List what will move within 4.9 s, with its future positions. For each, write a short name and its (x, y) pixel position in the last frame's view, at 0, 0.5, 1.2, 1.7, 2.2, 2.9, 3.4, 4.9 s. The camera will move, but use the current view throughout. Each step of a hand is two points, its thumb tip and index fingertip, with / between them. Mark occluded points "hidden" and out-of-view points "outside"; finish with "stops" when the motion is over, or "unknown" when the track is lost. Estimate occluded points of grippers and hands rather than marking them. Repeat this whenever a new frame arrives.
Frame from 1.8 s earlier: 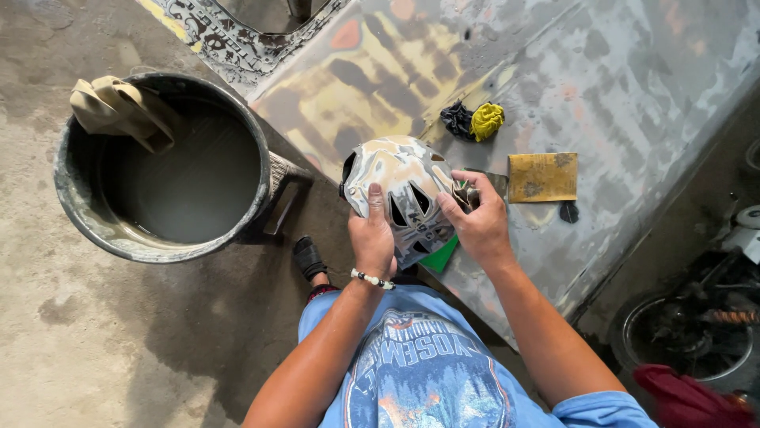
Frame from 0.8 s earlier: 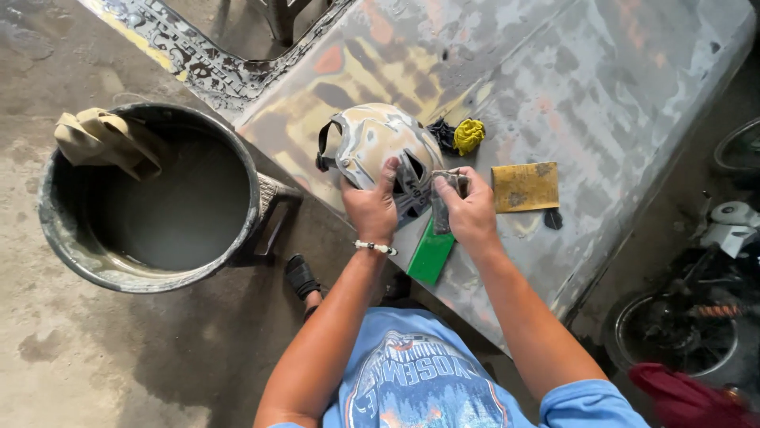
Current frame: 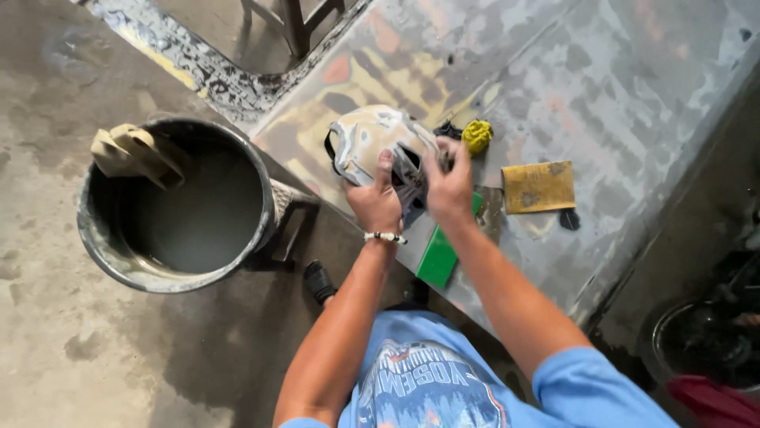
small folded dark sandpaper: (443, 159) (441, 161) (441, 158) (433, 130) (438, 161) (431, 149) (432, 161) (424, 158)
left hand: (385, 151)/(363, 145) (384, 149)/(364, 142) (386, 155)/(372, 143) (389, 160)/(375, 152) (374, 151)/(361, 141) (376, 148)/(374, 150) (380, 159)/(367, 144) (367, 153)/(362, 147)
right hand: (427, 153)/(434, 146) (422, 154)/(431, 148) (417, 154)/(431, 148) (414, 125)/(425, 131) (420, 159)/(436, 161) (413, 145)/(424, 145) (410, 160)/(422, 156) (404, 158)/(410, 142)

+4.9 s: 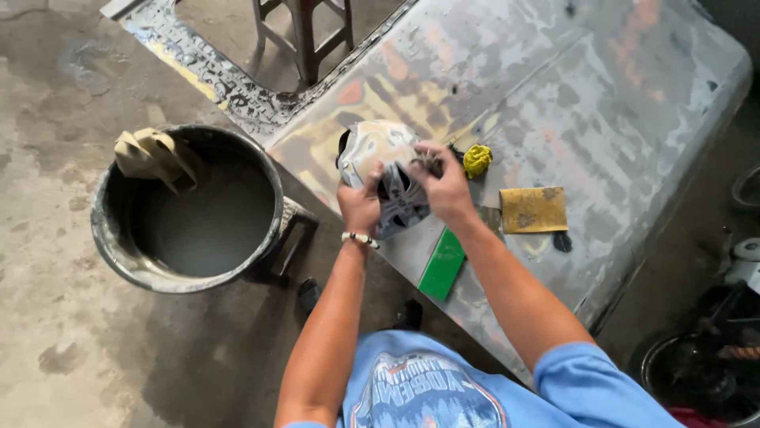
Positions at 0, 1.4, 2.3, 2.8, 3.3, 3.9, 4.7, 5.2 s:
sanded white and gray bicycle helmet: (385, 172) (383, 160) (397, 181) (402, 197) (400, 214) stops
small folded dark sandpaper: (430, 165) (438, 146) (469, 179) (472, 207) (459, 193) (459, 210) (469, 216) (435, 216)
left hand: (377, 157)/(372, 152) (381, 154)/(370, 149) (376, 175)/(362, 161) (382, 195)/(370, 178) (391, 223)/(373, 202) (389, 222)/(373, 200) (381, 227)/(380, 213) (402, 218)/(361, 179)
right hand: (411, 164)/(417, 150) (431, 142)/(442, 121) (457, 167)/(454, 158) (430, 217)/(460, 173) (428, 197)/(447, 174) (431, 214)/(443, 189) (455, 205)/(457, 210) (422, 216)/(432, 206)

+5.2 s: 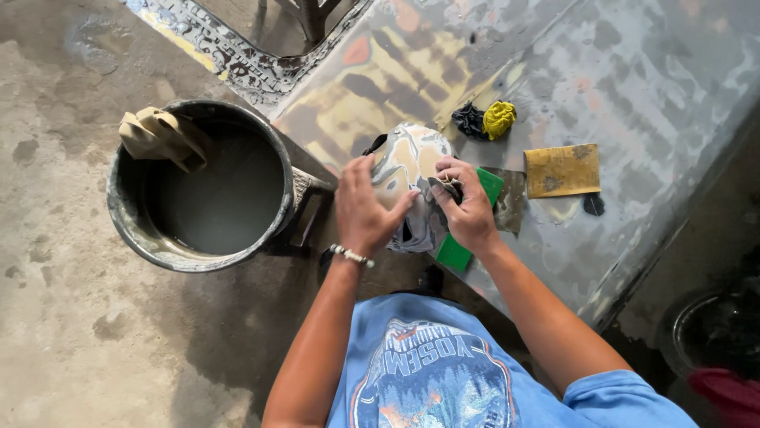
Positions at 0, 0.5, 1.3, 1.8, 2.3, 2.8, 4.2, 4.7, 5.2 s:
sanded white and gray bicycle helmet: (411, 184) (423, 186) (421, 188) (423, 190) (419, 194) (422, 203) (431, 207) stops
small folded dark sandpaper: (448, 188) (475, 174) (471, 189) (432, 191) (426, 186) (425, 199) (435, 188) stops
left hand: (412, 191)/(365, 152) (437, 179)/(390, 162) (417, 157)/(390, 161) (426, 153)/(404, 162) (399, 145)/(399, 153) (400, 145)/(399, 156) (415, 157)/(411, 146) (419, 165)/(416, 176) (425, 173)/(426, 171)
right hand: (434, 188)/(444, 177) (464, 177)/(462, 169) (487, 201)/(468, 171) (437, 208)/(432, 183) (435, 211)/(434, 182) (436, 218)/(431, 190) (442, 202)/(440, 174) (438, 204)/(440, 176) (445, 194)/(443, 170)

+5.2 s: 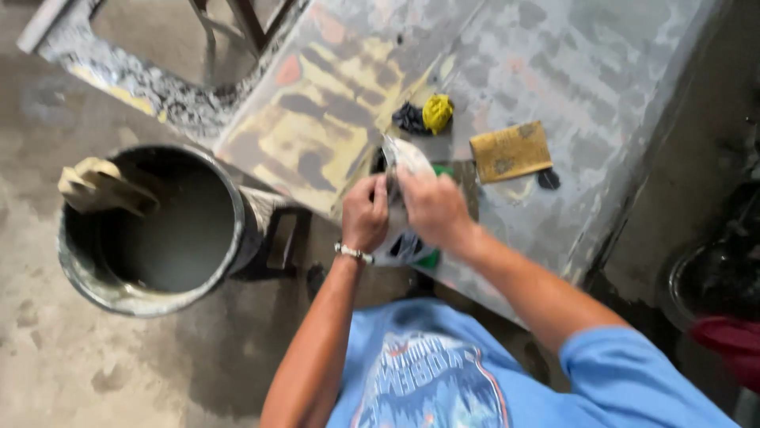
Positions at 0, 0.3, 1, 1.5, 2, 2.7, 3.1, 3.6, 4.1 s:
sanded white and gray bicycle helmet: (398, 202) (401, 199) (404, 199) (409, 197) (411, 197) (406, 201) (404, 193) (387, 207) (383, 215)
small folded dark sandpaper: (393, 182) hidden hidden hidden (425, 170) (413, 197) (412, 145) (408, 157) (438, 181)
left hand: (383, 172)/(386, 169) (384, 177)/(389, 173) (390, 177)/(394, 173) (395, 178)/(398, 173) (396, 170)/(382, 171) (400, 162)/(391, 167) (393, 180)/(386, 176) (369, 194)/(360, 184) (358, 197)/(348, 187)
right hand: (405, 190)/(399, 166) (407, 179)/(401, 158) (407, 186)/(397, 158) (423, 196)/(416, 171) (431, 175)/(427, 158) (432, 194)/(428, 169) (411, 172)/(418, 145) (398, 155)/(405, 142) (450, 167)/(443, 162)

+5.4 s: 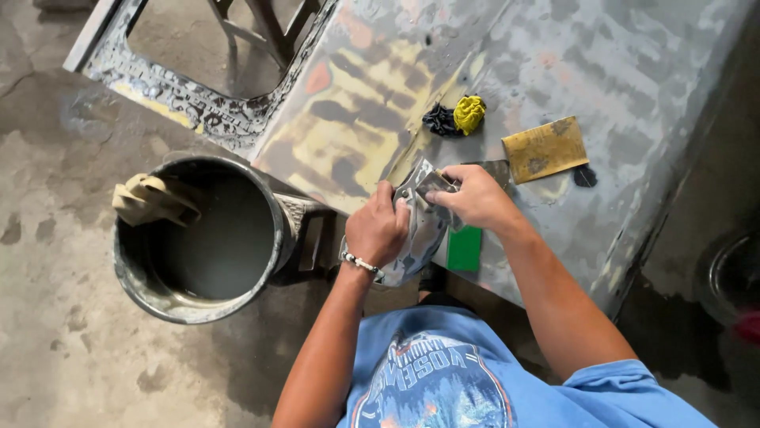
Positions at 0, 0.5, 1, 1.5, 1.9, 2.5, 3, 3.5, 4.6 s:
small folded dark sandpaper: (433, 183) (425, 191) (422, 194) (422, 191) (417, 188) (417, 184) (416, 178) stops
left hand: (404, 198)/(391, 193) (399, 194)/(387, 198) (393, 192)/(387, 199) (391, 191)/(386, 199) (392, 189)/(385, 199) (389, 190)/(385, 197) (391, 190)/(388, 199) stops
right hand: (429, 197)/(436, 190) (414, 202)/(424, 192) (410, 197)/(415, 192) (413, 196)/(423, 196) (406, 193)/(415, 192) (402, 190)/(413, 188) (403, 186)/(411, 186) (405, 188)/(415, 185) (408, 181)/(419, 181)

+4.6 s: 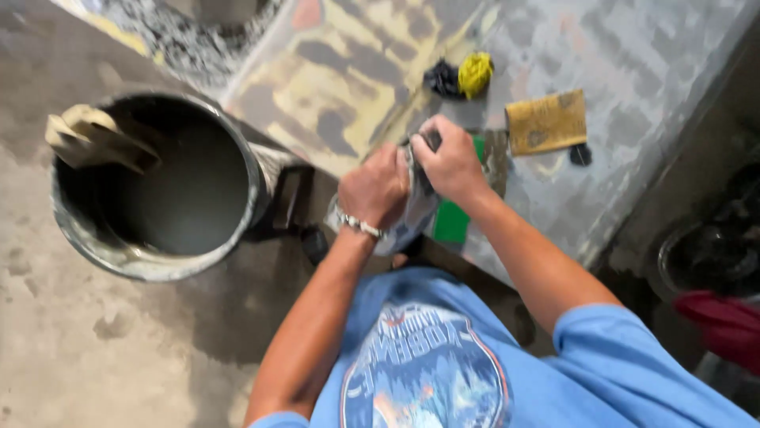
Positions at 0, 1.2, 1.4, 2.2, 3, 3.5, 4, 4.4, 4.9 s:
sanded white and gray bicycle helmet: (401, 196) (404, 197) (407, 188) (385, 171) (385, 152) (390, 168) (401, 194) (402, 192) (414, 185)
small folded dark sandpaper: (426, 143) (427, 159) (430, 152) (415, 161) (418, 156) (417, 177) (418, 181) (417, 174) (457, 145)
left hand: (402, 157)/(395, 163) (402, 151)/(395, 159) (398, 155)/(393, 165) (385, 162)/(388, 169) (387, 177)/(391, 184) (388, 179)/(392, 182) (391, 186)/(394, 190) (393, 177)/(388, 184) (406, 170)/(393, 176)
right hand: (414, 148)/(424, 149) (415, 154)/(425, 150) (413, 161)/(424, 158) (406, 151)/(415, 147) (407, 166)/(419, 165) (407, 169)/(419, 165) (412, 174)/(421, 166) (408, 180)/(416, 171) (432, 150)/(445, 145)

